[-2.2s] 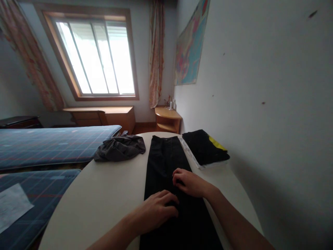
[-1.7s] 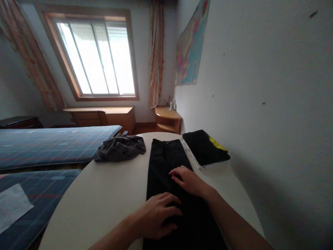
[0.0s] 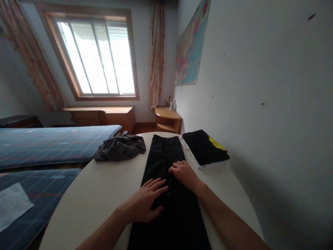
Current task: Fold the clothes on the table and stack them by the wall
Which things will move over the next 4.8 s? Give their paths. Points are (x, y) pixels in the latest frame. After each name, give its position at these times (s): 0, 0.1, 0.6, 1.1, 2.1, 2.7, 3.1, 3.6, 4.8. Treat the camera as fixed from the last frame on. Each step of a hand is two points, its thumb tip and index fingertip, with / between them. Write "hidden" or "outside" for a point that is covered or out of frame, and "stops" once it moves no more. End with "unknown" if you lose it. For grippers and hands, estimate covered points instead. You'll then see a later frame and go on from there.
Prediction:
black trousers: (168, 185) (168, 185) (168, 185) (167, 180) (166, 178) (166, 177) (166, 177) (166, 178) (168, 180)
left hand: (158, 210)/(170, 188) (157, 211)/(170, 188) (158, 211)/(171, 190) (161, 195)/(168, 183) (166, 248)/(173, 231) outside/(171, 237) (159, 237)/(162, 236) (153, 243)/(167, 215) (147, 180)/(156, 181)
right hand: (172, 173)/(170, 173) (171, 172)/(170, 172) (170, 175)/(165, 172) (170, 182)/(170, 170) (170, 182)/(172, 183) (169, 191)/(169, 185) (176, 249)/(167, 208) (177, 225)/(166, 215) (195, 188)/(189, 187)

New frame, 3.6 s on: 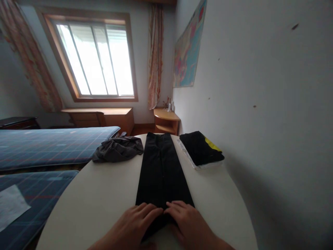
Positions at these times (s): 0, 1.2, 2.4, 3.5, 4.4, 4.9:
black trousers: (163, 178) (164, 180) (162, 174) (164, 196) (165, 189) (165, 188)
left hand: (148, 242)/(163, 214) (143, 180)/(152, 181) (144, 189)/(152, 183) (148, 213)/(149, 209) (151, 156)/(153, 153) (157, 176)/(161, 164)
right hand: (172, 224)/(162, 215) (189, 187)/(184, 187) (179, 201)/(174, 202) (175, 212)/(175, 204) (173, 156)/(169, 153) (171, 175)/(168, 165)

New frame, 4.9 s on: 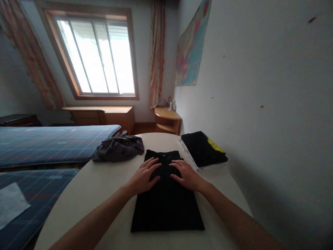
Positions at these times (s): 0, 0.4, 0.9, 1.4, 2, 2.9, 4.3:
black trousers: (166, 190) (167, 205) (168, 211) (168, 210) (167, 205) (165, 205) (169, 211)
left hand: (158, 177)/(162, 165) (156, 243)/(171, 205) (154, 190)/(157, 177) (155, 175)/(156, 174) (153, 165)/(154, 165) (160, 174)/(159, 164) (156, 182)/(155, 173)
right hand: (172, 176)/(170, 166) (180, 226)/(171, 201) (180, 190)/(181, 183) (184, 176)/(182, 175) (177, 165)/(176, 165) (158, 217)/(153, 194) (180, 179)/(180, 171)

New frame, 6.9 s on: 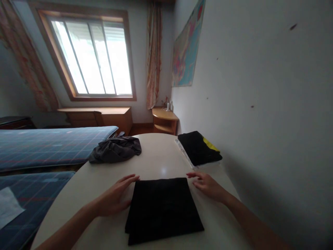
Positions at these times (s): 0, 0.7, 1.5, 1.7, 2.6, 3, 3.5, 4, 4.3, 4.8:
black trousers: (164, 208) (162, 202) (159, 194) (159, 192) (160, 195) (164, 205) (171, 204) (176, 181) (185, 154) (200, 145)
left hand: (129, 201)/(139, 179) (139, 179)/(143, 177) (137, 175)/(140, 172) (135, 175)/(140, 172) (154, 205)/(161, 182) (156, 224)/(164, 187) (157, 222)/(165, 188) (148, 186)/(146, 173) stops
right hand: (192, 183)/(186, 176) (183, 179)/(181, 177) (147, 219)/(144, 201) (151, 206)/(147, 205) (157, 194)/(159, 175) (165, 182)/(164, 175) (164, 186)/(168, 185) (175, 163)/(175, 160) (182, 141)/(182, 138) (200, 134)/(204, 133)

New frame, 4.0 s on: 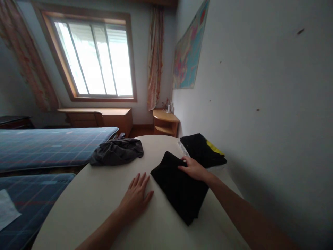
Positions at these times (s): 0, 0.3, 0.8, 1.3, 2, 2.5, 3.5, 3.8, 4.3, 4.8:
black trousers: (181, 185) (190, 157) (203, 148) stops
gray garment: (117, 152) (117, 152) (117, 152) (117, 152) (117, 152) (118, 150) (133, 169) (135, 170) (140, 171) (140, 175)
left hand: (151, 191)/(149, 176) (151, 191)/(149, 177) (150, 192)/(150, 178) (151, 192)/(150, 178) (150, 190)/(150, 177) (126, 165)/(125, 160) (138, 171)/(134, 158) (142, 175)/(146, 170) (143, 174)/(147, 161) (130, 164)/(131, 158)
right hand: (179, 167)/(179, 163) (185, 144)/(186, 140) (203, 137)/(207, 135) (205, 138)/(209, 135) (178, 156)/(181, 149) (171, 173)/(172, 164) (184, 168)/(181, 170) (165, 190)/(162, 167) (187, 163)/(185, 159) (177, 187)/(172, 184)

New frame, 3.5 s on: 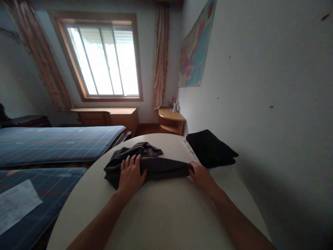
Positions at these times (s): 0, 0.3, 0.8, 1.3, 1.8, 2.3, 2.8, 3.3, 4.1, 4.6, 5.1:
gray garment: (139, 165) (142, 167) (146, 167) (146, 171) (147, 172) (153, 179) (156, 188) (155, 194) (163, 194) (162, 202) (157, 184)
left hand: (144, 168)/(141, 155) (149, 171)/(152, 167) (149, 170)/(153, 158) (137, 161)/(138, 155) (147, 164)/(152, 161) (167, 209)/(174, 178) (154, 197)/(169, 187) (151, 176)/(152, 171) (155, 203)/(163, 183) (152, 191)/(156, 189) (149, 183)/(149, 163)
right hand: (190, 167)/(187, 168) (170, 187)/(167, 164) (193, 161)/(191, 157) (183, 185)/(178, 181) (173, 186)/(170, 182) (182, 185)/(176, 185) (179, 179)/(175, 182) (180, 204)/(174, 183) (187, 158)/(184, 162) (185, 168)/(181, 171) (183, 177)/(179, 162)

